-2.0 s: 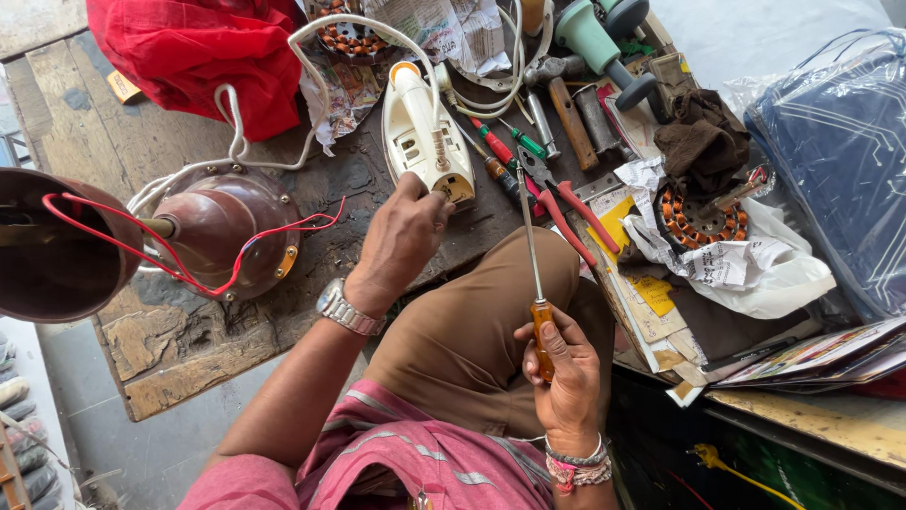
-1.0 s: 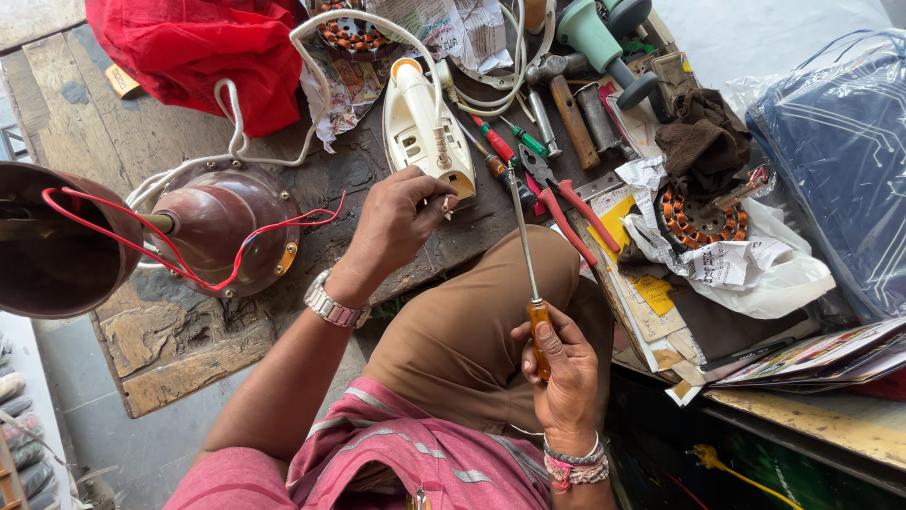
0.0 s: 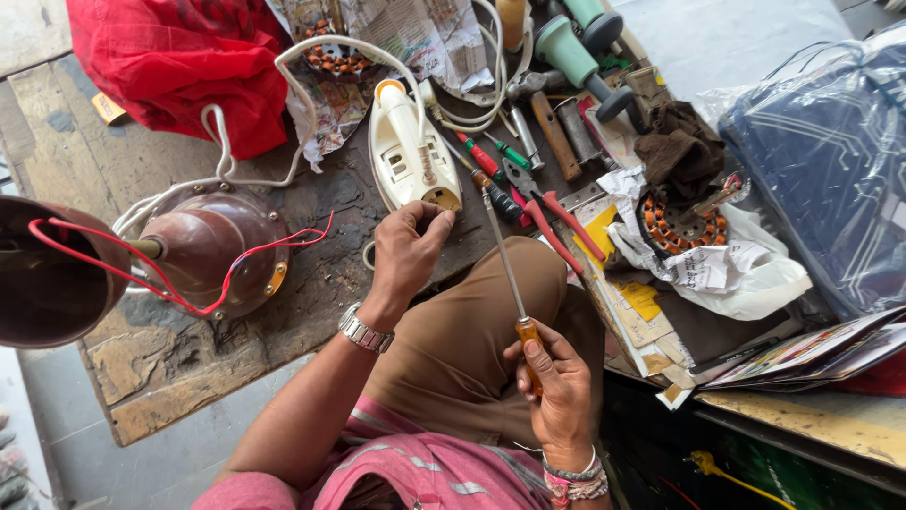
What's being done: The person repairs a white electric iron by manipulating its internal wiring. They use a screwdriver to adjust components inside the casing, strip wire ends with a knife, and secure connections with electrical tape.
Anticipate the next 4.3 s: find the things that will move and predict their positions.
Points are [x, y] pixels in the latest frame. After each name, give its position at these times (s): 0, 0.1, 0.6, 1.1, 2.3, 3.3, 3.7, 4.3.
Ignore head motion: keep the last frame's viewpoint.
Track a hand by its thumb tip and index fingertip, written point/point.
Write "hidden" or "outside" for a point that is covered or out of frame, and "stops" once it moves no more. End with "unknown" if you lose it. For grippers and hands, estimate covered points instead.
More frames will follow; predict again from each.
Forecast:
orange-handled screwdriver: [518, 305] [514, 311] [503, 318] [499, 314] [478, 294] stops
left hand: [449, 213]/[445, 218] [447, 218]/[443, 221] [443, 224]/[439, 224] [446, 232]/[443, 229] [445, 218]/[433, 228] [440, 234]/[432, 233] stops
right hand: [532, 344]/[523, 323] [528, 351]/[520, 332] [516, 355]/[513, 337] [513, 350]/[509, 332] [491, 328]/[487, 311] [489, 332]/[484, 315] stops

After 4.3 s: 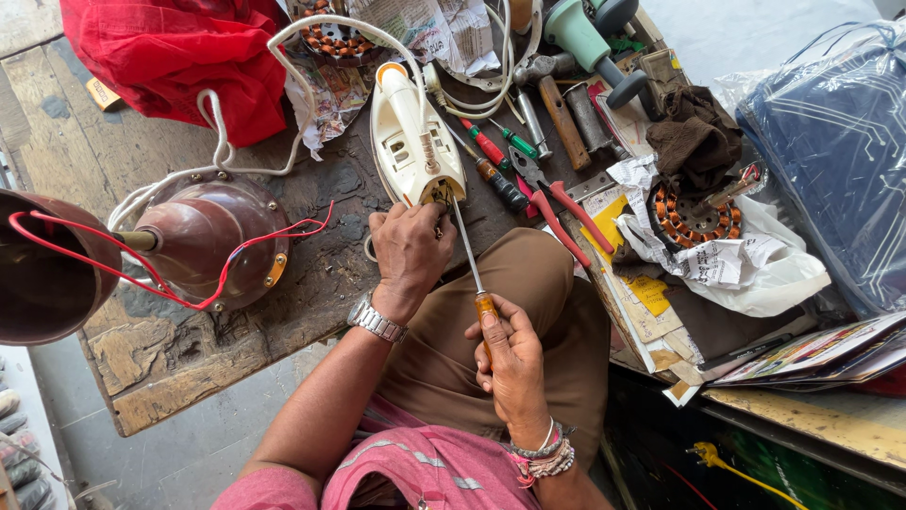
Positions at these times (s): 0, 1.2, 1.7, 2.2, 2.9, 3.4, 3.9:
orange-handled screwdriver: [478, 282] [484, 279] [565, 268] [536, 92] stops
left hand: [448, 217]/[441, 216] [446, 214]/[436, 217] [446, 214]/[436, 216] [447, 213]/[436, 217] [446, 220]/[428, 223] [443, 215]/[425, 210] [434, 210]/[407, 159]
right hand: [491, 318]/[484, 301] [493, 313]/[492, 294] [571, 311]/[591, 285] [516, 162]/[514, 144] [455, 187]/[453, 177] [453, 189]/[448, 176] [456, 191]/[461, 188]

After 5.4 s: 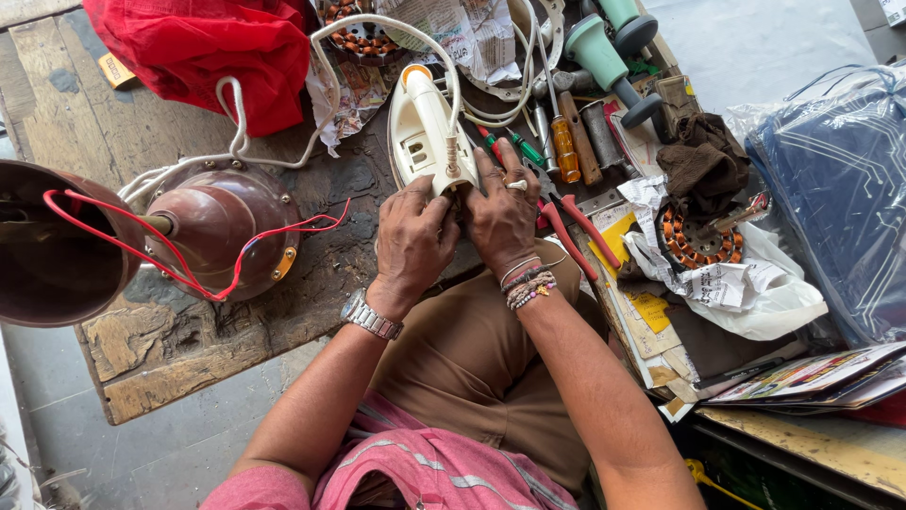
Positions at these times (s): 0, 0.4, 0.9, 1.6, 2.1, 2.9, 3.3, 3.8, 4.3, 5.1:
orange-handled screwdriver: [555, 109] [555, 109] [555, 109] [555, 109] [556, 95] [542, 277] [503, 276] [506, 274] [505, 270] [512, 272]
left hand: [452, 221]/[444, 200] [448, 209]/[429, 177] [448, 195]/[434, 169] [453, 187]/[433, 167] [451, 192]/[434, 166] [453, 197]/[436, 171] [450, 197]/[434, 171] [449, 197]/[434, 169] [448, 192]/[432, 169] [453, 221]/[441, 205]
right hand: [469, 194]/[468, 187] [469, 195]/[470, 192] [473, 190]/[473, 189] [492, 186]/[494, 174] [554, 126]/[571, 119] [543, 304]/[562, 284] [506, 307]/[523, 289] [509, 304]/[525, 288] [522, 294]/[520, 297] [519, 292]/[529, 295]

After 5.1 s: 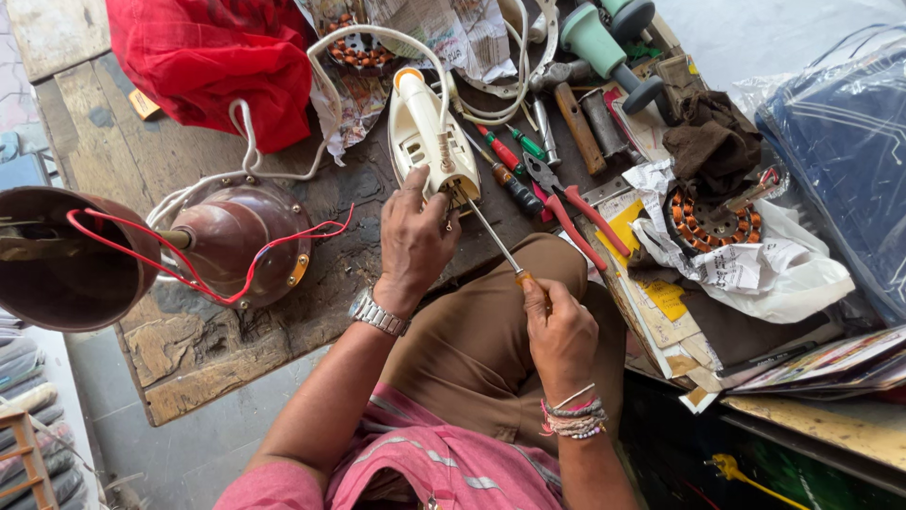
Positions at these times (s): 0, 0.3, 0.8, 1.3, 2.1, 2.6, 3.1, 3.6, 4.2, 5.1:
left hand: [455, 218]/[442, 204] [464, 214]/[442, 205] [457, 211]/[453, 187] [456, 207]/[445, 197] [460, 203]/[444, 199] [460, 204]/[446, 202] [461, 205]/[445, 207] [460, 204]/[444, 206] [441, 188]/[416, 184] [452, 150]/[433, 171]
right hand: [523, 283]/[534, 286] [508, 294]/[537, 289] [515, 289]/[533, 281] [519, 288]/[528, 295] [508, 296]/[529, 294] [506, 295]/[536, 283] [516, 294]/[535, 283] [507, 295]/[524, 282] [502, 295]/[517, 281] [514, 280]/[511, 282]

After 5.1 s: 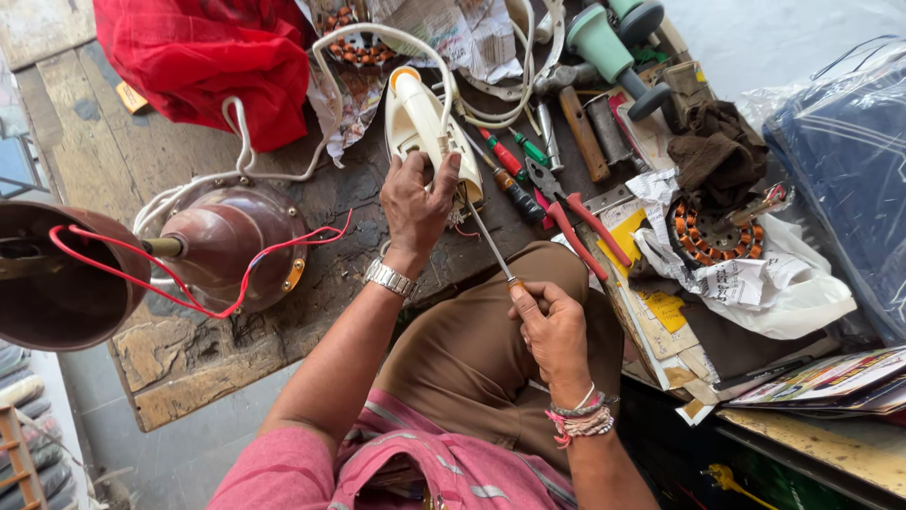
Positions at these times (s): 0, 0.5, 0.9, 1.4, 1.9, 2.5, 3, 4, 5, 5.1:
orange-handled screwdriver: [507, 271] [531, 292] [561, 168] [515, 131] stops
left hand: [456, 156]/[436, 176] [457, 165]/[443, 172] [460, 186]/[442, 158] [456, 216]/[431, 158] [446, 215]/[436, 161] [443, 214]/[434, 155] [437, 223]/[443, 205] [444, 249]/[450, 229] [433, 227]/[436, 205] [433, 227]/[430, 191]
right hand: [517, 291]/[514, 291] [539, 318]/[539, 312] [560, 202]/[574, 178] [483, 183]/[491, 181] [467, 216]/[472, 202] [469, 226]/[468, 216] [471, 217]/[469, 213] [475, 216]/[478, 198] [459, 245]/[471, 210] [465, 232]/[472, 214]

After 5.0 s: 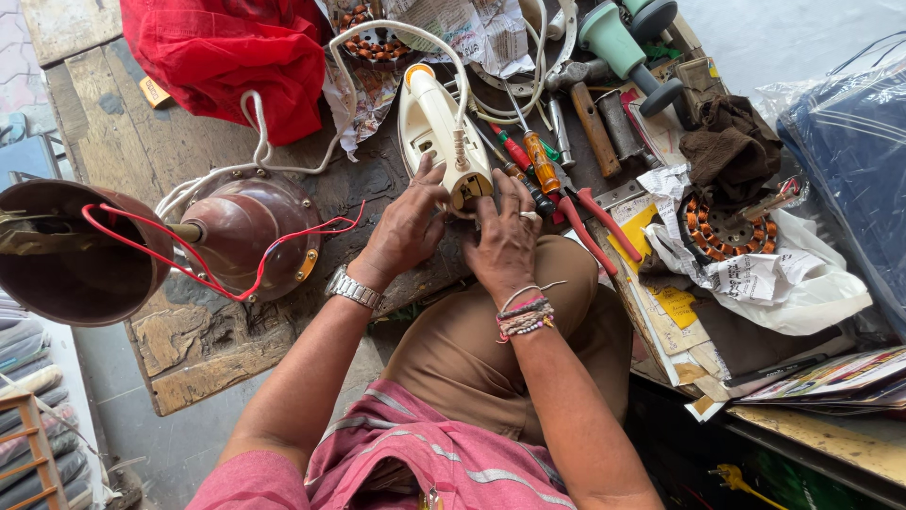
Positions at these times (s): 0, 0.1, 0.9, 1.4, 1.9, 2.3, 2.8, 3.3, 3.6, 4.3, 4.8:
left hand: [440, 218]/[444, 196] [440, 219]/[438, 181] [454, 224]/[436, 192] [446, 215]/[430, 187] [438, 208]/[429, 172] [442, 202]/[431, 166] [435, 213]/[433, 165] [434, 214]/[435, 169] [431, 214]/[437, 170] [436, 197]/[436, 175] [433, 196]/[432, 173]
right hand: [466, 237]/[479, 202] [472, 224]/[479, 206] [484, 185]/[507, 191] [483, 186]/[496, 199] [455, 222]/[472, 199] [458, 218]/[464, 207] [454, 213]/[457, 205] [458, 216]/[464, 211] [452, 216]/[458, 212] [488, 217]/[509, 203] [465, 215]/[472, 207]

